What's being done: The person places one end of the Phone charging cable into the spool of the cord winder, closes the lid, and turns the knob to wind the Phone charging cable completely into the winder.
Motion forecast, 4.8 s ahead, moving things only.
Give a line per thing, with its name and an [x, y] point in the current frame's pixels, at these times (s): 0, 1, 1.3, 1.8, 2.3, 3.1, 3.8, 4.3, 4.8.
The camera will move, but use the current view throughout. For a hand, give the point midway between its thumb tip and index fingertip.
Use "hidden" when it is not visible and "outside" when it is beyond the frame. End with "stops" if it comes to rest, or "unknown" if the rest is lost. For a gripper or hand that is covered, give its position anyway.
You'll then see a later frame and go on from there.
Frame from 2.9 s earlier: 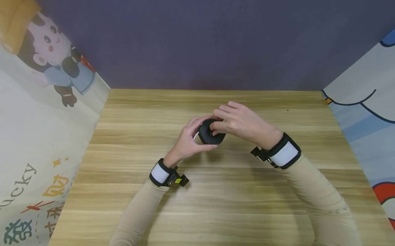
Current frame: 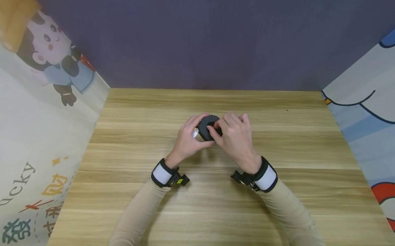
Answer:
black cord winder: [210, 128] [210, 129] [209, 129] [209, 131] [210, 134] [211, 139] stops
white phone charging cable: [196, 133] [194, 134] [194, 134] [193, 134] [196, 136] hidden hidden hidden [199, 142]
left hand: [215, 128] [213, 129] [212, 130] [212, 131] [213, 135] [212, 140] [212, 143] [212, 143] [208, 138]
right hand: [215, 127] [214, 130] [214, 130] [217, 134] [216, 136] [216, 142] [216, 145] [216, 146] [219, 141]

